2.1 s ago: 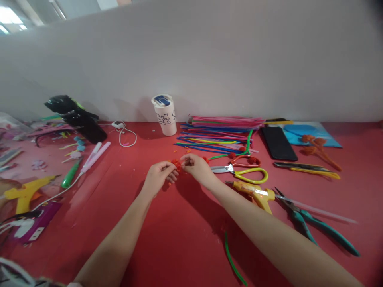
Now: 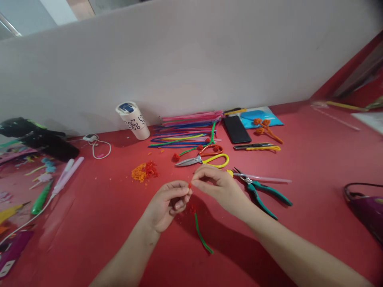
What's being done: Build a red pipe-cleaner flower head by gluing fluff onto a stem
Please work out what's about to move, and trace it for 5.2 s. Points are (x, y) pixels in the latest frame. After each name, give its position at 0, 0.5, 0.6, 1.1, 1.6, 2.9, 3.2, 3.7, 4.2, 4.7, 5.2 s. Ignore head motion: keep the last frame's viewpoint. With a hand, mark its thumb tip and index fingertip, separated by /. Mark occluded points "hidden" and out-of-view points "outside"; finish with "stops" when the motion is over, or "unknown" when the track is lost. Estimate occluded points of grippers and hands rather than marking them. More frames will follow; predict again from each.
scissors with yellow and red handles: (200, 159) (200, 159) (200, 159) (200, 159) (200, 159) (221, 147) (216, 195) (215, 208) (213, 207) (214, 209) (201, 166)
small red fluff piece: (190, 185) (191, 190) (192, 189) (195, 189) (192, 182) (185, 179) (181, 179) (179, 180) (177, 180) (178, 180) (193, 190)
left hand: (190, 191)/(188, 194) (191, 191)/(189, 196) (191, 193)/(190, 197) (194, 192)/(195, 196) (193, 186)/(191, 190) (185, 182)/(185, 187) (181, 180)/(180, 183) (180, 182)/(178, 183) (179, 182)/(178, 183) (180, 182)/(178, 184) (195, 192)/(196, 196)
right hand: (195, 178)/(197, 183) (192, 186)/(195, 189) (201, 173)/(205, 184) (200, 187)/(202, 193) (207, 160)/(207, 161) (214, 153)/(223, 159) (213, 207)/(220, 200) (210, 214)/(222, 216) (208, 214)/(223, 218) (210, 215)/(227, 223) (189, 185)/(196, 188)

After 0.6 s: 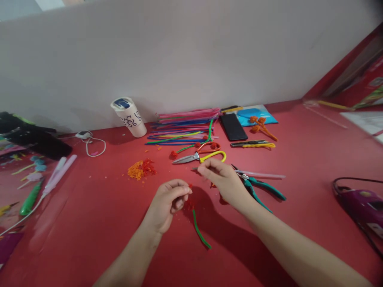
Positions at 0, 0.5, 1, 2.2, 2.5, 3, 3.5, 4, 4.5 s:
scissors with yellow and red handles: (197, 157) (197, 157) (197, 157) (219, 143) (214, 191) (213, 204) (211, 203) (212, 205) (199, 163)
small red fluff piece: (190, 186) (193, 186) (190, 179) (184, 176) (179, 176) (177, 177) (176, 177) (176, 176) (192, 186)
left hand: (190, 189)/(188, 193) (193, 188)/(194, 193) (191, 183)/(189, 186) (184, 178)/(184, 184) (180, 177)/(178, 180) (178, 179)/(177, 180) (178, 178)/(177, 180) (178, 179)/(176, 181) (194, 188)/(194, 192)
right hand: (200, 169)/(203, 180) (199, 184)/(201, 190) (205, 157)/(205, 158) (213, 149)/(221, 156) (211, 203)/(218, 196) (208, 210)/(220, 212) (206, 210)/(221, 214) (209, 211)/(225, 219) (188, 182)/(194, 185)

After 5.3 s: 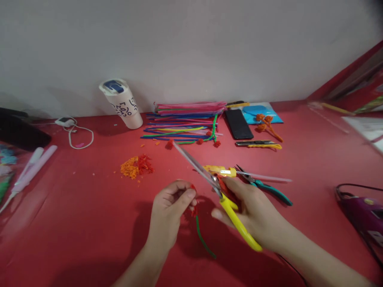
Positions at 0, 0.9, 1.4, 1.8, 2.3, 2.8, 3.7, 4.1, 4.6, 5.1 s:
scissors with yellow and red handles: (218, 190) (225, 214) (224, 213) (223, 213) (222, 213) (231, 187) (207, 170) (216, 195) (215, 208) (212, 208)
small red fluff piece: (193, 187) (187, 184) (187, 184) (186, 184) (185, 182) (196, 189) (200, 193) (188, 184) (180, 181) (178, 180)
left hand: (192, 190)/(192, 193) (188, 188)/(187, 191) (188, 186)/(186, 192) (189, 186)/(187, 190) (189, 186)/(185, 189) (200, 193)/(195, 200) (200, 197)/(198, 204) (187, 186)/(185, 189) (181, 184)/(180, 189) (180, 184)/(180, 188)
right hand: (209, 209)/(227, 205) (223, 224)/(232, 224) (222, 222)/(233, 225) (220, 225)/(231, 223) (220, 223)/(229, 223) (220, 202)/(232, 214) (199, 190)/(207, 194) (210, 213)/(222, 206) (214, 221)/(224, 219) (213, 221)/(222, 219)

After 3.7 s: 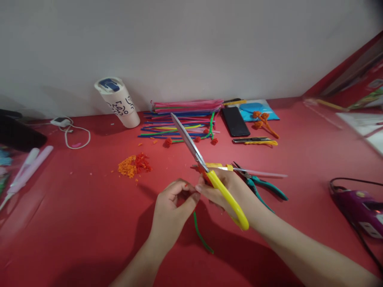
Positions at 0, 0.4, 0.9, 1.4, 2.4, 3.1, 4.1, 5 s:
scissors with yellow and red handles: (203, 167) (213, 192) (211, 205) (209, 205) (206, 205) (202, 164) (207, 162) (209, 200)
small red fluff piece: (197, 190) (185, 181) (176, 178) (175, 178) (172, 177) (174, 176) (187, 182) (173, 177)
left hand: (197, 193)/(195, 201) (184, 183)/(182, 187) (178, 181)/(176, 186) (177, 181)/(177, 185) (174, 180)/(173, 186) (173, 177)/(173, 180) (189, 185)/(185, 188) (174, 180)/(175, 184)
right hand: (196, 187)/(204, 190) (207, 209)/(219, 202) (211, 216)/(221, 215) (210, 217)/(219, 215) (206, 216)/(215, 214) (207, 174)/(213, 169) (193, 175)/(204, 183) (212, 213)/(221, 213)

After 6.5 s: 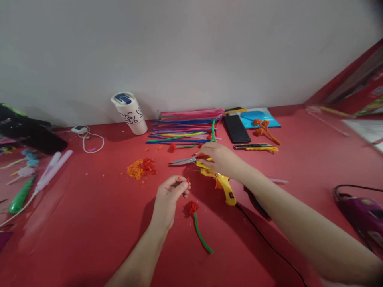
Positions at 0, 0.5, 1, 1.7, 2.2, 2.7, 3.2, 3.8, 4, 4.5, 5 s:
red pipe-cleaner flower with green stem: (193, 210) (193, 210) (193, 210) (200, 197) (216, 205) (221, 210) (219, 196) (220, 200) (224, 202) (228, 206) (221, 198)
small red fluff piece: (188, 180) (197, 186) hidden hidden hidden hidden (233, 201) (233, 209) (232, 208) (234, 206) (237, 203)
left hand: (187, 183)/(186, 185) (199, 190)/(197, 194) (189, 189)/(187, 185) (198, 190)/(199, 191) (219, 219)/(222, 200) (227, 227)/(225, 198) (212, 199)/(207, 188) (219, 210)/(210, 189) (225, 213)/(212, 191) (230, 220)/(221, 201) (222, 210)/(216, 189)
right hand: (200, 161)/(197, 161) (199, 185)/(199, 187) (209, 203)/(209, 208) (206, 215)/(202, 221) (217, 220)/(217, 229) (225, 214)/(226, 221) (241, 208)/(237, 209) (240, 212)/(240, 216) (239, 211)/(238, 215) (238, 208)/(240, 213) (243, 204)/(244, 213)

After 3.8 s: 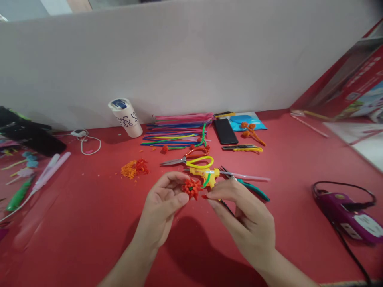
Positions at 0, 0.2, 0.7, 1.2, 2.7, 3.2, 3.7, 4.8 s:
red pipe-cleaner flower with green stem: (193, 188) (196, 190) (200, 193) (196, 188) (171, 181) (179, 182) stops
yellow hot glue gun: (207, 175) (207, 175) (207, 175) (207, 175) (235, 185) (228, 207) (222, 206) (224, 206)
left hand: (190, 195)/(186, 179) (195, 197)/(187, 181) (200, 205)/(193, 188) (195, 197)/(193, 181) (166, 180)/(174, 181) (173, 178)/(178, 185) stops
right hand: (211, 199)/(208, 200) (210, 198)/(206, 199) (211, 196)/(210, 199) (214, 193)/(214, 199) (229, 197)/(229, 195) (208, 211)/(218, 219) (202, 208)/(211, 216) (202, 208)/(207, 216)

